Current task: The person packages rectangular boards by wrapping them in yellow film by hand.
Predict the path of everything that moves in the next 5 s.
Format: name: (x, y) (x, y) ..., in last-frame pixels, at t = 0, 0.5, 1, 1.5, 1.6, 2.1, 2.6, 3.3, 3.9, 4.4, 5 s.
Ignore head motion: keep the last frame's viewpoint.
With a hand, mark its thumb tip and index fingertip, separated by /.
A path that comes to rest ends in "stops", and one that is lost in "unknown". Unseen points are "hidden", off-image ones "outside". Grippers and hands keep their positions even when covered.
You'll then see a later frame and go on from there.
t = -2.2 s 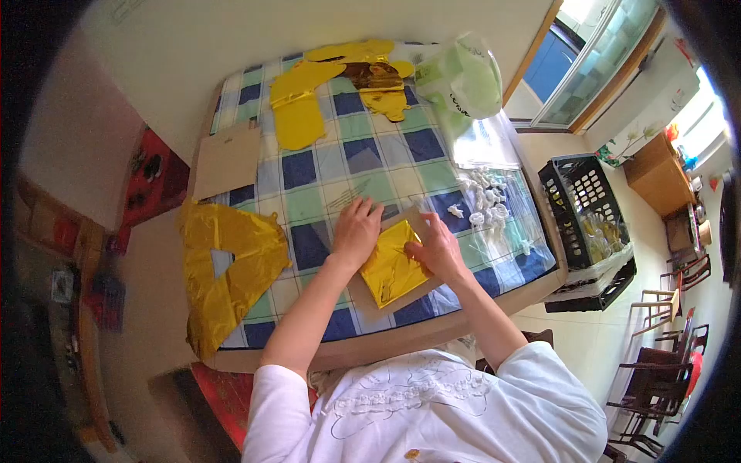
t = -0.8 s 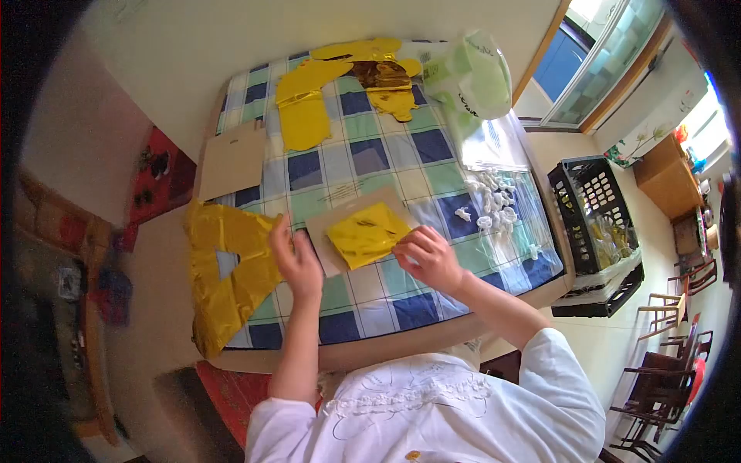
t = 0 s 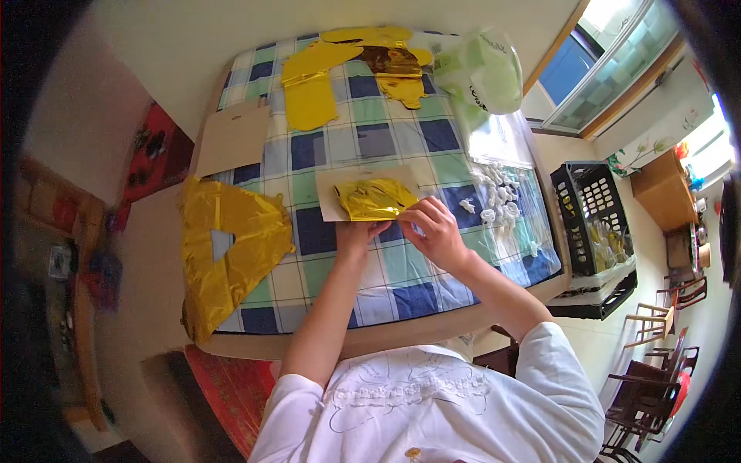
folded gold foil balloon: (374, 199) (370, 197) (375, 189) (371, 178) (366, 180) (371, 186) (377, 197) (381, 203) stops
brown cardboard backing board: (366, 192) (358, 193) (362, 186) (357, 178) (352, 177) (360, 187) (366, 203) (373, 209) stops
clear plastic bag with printed warning: (361, 171) (355, 173) (358, 172) (361, 176) (354, 175) (365, 181) (371, 199) (370, 209) (376, 207) stops
left hand: (368, 198)/(367, 193) (375, 218)/(385, 217) (339, 202)/(346, 198) (361, 214)/(371, 210) (361, 212)/(369, 206) (390, 212)/(399, 211) (404, 267)/(403, 268) (389, 294)/(388, 269) (343, 219)/(343, 204) (344, 221)/(340, 198) (358, 259)/(359, 248)
right hand: (404, 227)/(404, 219) (401, 231)/(397, 221) (399, 221)/(395, 210) (372, 226)/(372, 212) (370, 227)/(369, 213) (404, 227)/(396, 216) (411, 237)/(410, 231) (395, 266)/(384, 245) (398, 272)/(393, 244) (393, 275)/(386, 249) (398, 275)/(390, 253)

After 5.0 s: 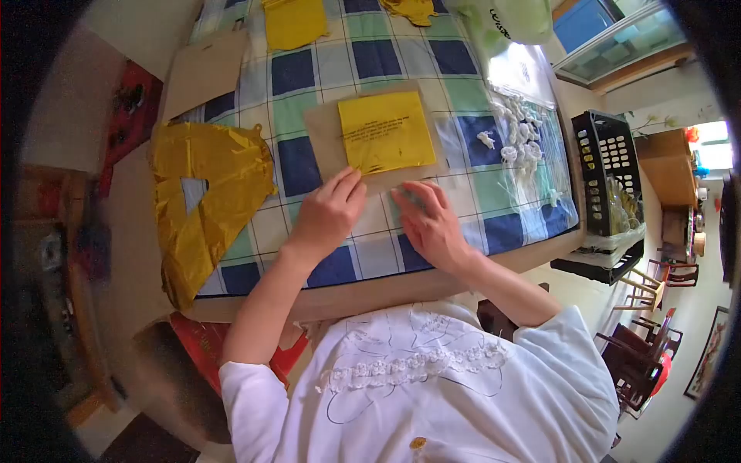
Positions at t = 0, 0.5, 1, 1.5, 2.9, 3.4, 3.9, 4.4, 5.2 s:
folded gold foil balloon: (386, 132) (386, 132) (386, 132) (386, 132) (378, 133) (370, 144) stops
clear plastic bag with printed warning: (376, 138) (376, 138) (376, 138) (376, 138) (382, 135) (396, 137) stops
thin clear straw: hidden hidden hidden hidden hidden hidden hidden (448, 199) (418, 162)
left hand: (356, 199)/(357, 186) (355, 200)/(358, 184) (377, 193)/(379, 178) (394, 188)/(399, 175) (340, 135)/(333, 107) (402, 164)/(403, 127) (417, 181)/(423, 152) (405, 190)/(420, 162) (409, 171)/(415, 148)
right hand: (405, 219)/(396, 193) (408, 219)/(399, 194) (411, 215)/(404, 190) (443, 205)/(441, 181) (388, 196)/(384, 161) (545, 177)/(550, 169) (561, 168)/(561, 159) (453, 212)/(454, 204) (431, 215)/(417, 168)

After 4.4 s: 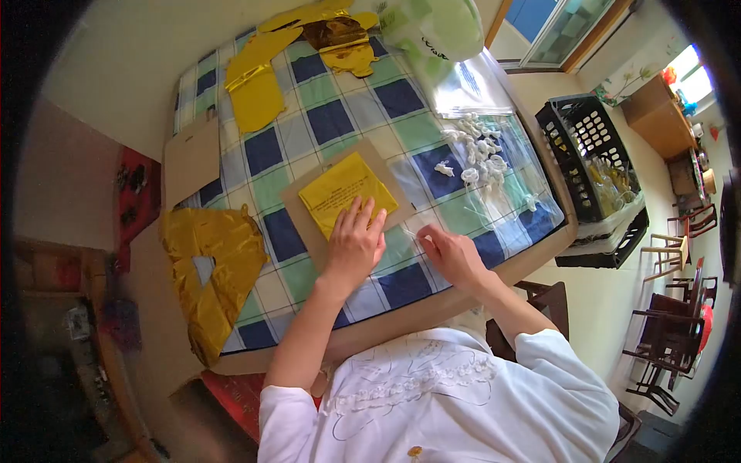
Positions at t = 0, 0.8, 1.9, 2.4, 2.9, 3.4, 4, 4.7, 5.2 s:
clear plastic bag with printed warning: (345, 200) (345, 200) (345, 200) (333, 204) (325, 207) (327, 206) stops
thin clear straw: (411, 237) (380, 210) hidden (347, 207) (347, 207) (347, 207) hidden hidden hidden
left hand: (376, 237)/(382, 209) (375, 219)/(375, 198) (375, 220)/(376, 200) (387, 254)/(381, 225) (381, 298)/(365, 270) (382, 297)/(364, 272) (343, 279)/(338, 261) (398, 237)/(395, 229) (401, 233)/(400, 232)
right hand: (424, 246)/(423, 238) (406, 253)/(383, 214) (408, 233)/(416, 229) (402, 224)/(404, 218) (376, 269)/(361, 247) (355, 258)/(339, 236) (416, 233)/(396, 226) (399, 216)/(406, 220) (400, 215)/(407, 220)

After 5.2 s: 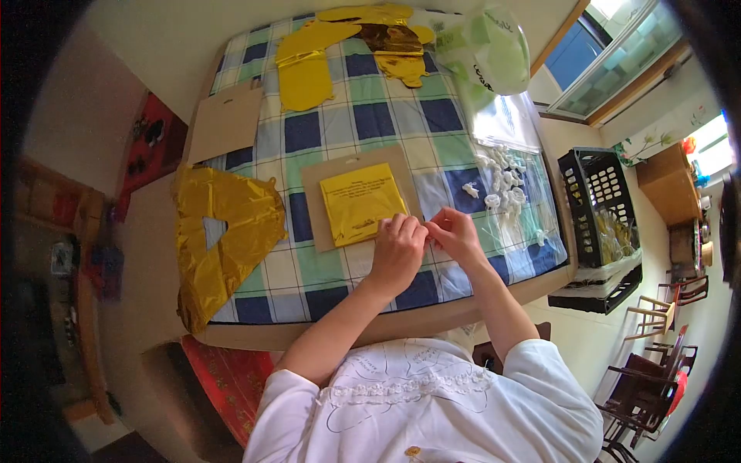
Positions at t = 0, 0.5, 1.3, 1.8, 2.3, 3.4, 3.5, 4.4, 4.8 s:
folded gold foil balloon: (364, 204) (364, 204) (364, 204) (364, 204) (364, 204) (364, 204) (364, 204) (382, 199) (381, 196)
brown cardboard backing board: (360, 197) (360, 197) (360, 197) (360, 197) (360, 197) (360, 197) (360, 197) (378, 193) (378, 191)
clear plastic bag with printed warning: (361, 196) (364, 194) (366, 193) (380, 186) stops
left hand: (425, 238)/(423, 237) (413, 242)/(408, 241) (391, 232)/(390, 236) (113, 248)/(115, 232) (187, 237)/(184, 235) (347, 255)/(350, 230) (345, 255)/(349, 231) (346, 237)/(341, 236) (347, 237)/(344, 235)
right hand: (424, 222)/(430, 228) (427, 219)/(431, 223) (430, 218)/(432, 219) (433, 225)/(426, 223) (437, 237)/(429, 227) (413, 255)/(388, 234) (408, 256)/(381, 237) (432, 219)/(434, 214) (431, 216)/(432, 211)

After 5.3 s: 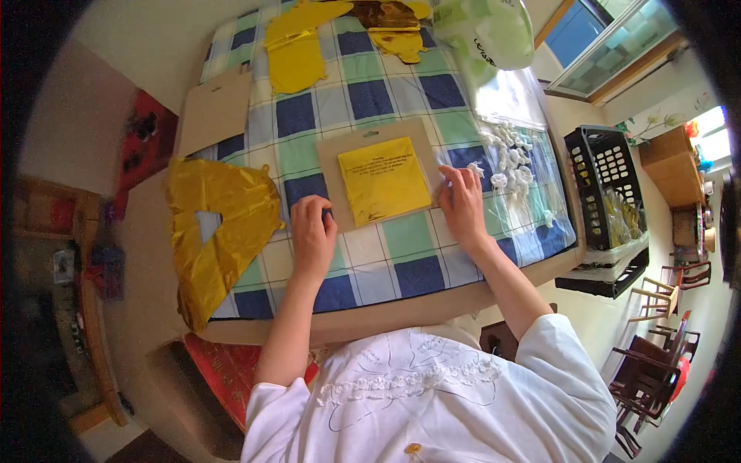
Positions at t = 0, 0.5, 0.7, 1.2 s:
folded gold foil balloon: (383, 181) (380, 191) (340, 222) hidden
brown cardboard backing board: (380, 175) (376, 185) (336, 213) (149, 404)
clear plastic bag with printed warning: (380, 174) (377, 184) (338, 212) (149, 404)
left hand: (327, 217)/(327, 205) (324, 217)/(324, 200) (297, 212)/(272, 171) (138, 422)/(135, 411)
right hand: (450, 189)/(444, 167) (438, 185)/(445, 179) (419, 208)/(421, 204) (351, 246)/(345, 236)

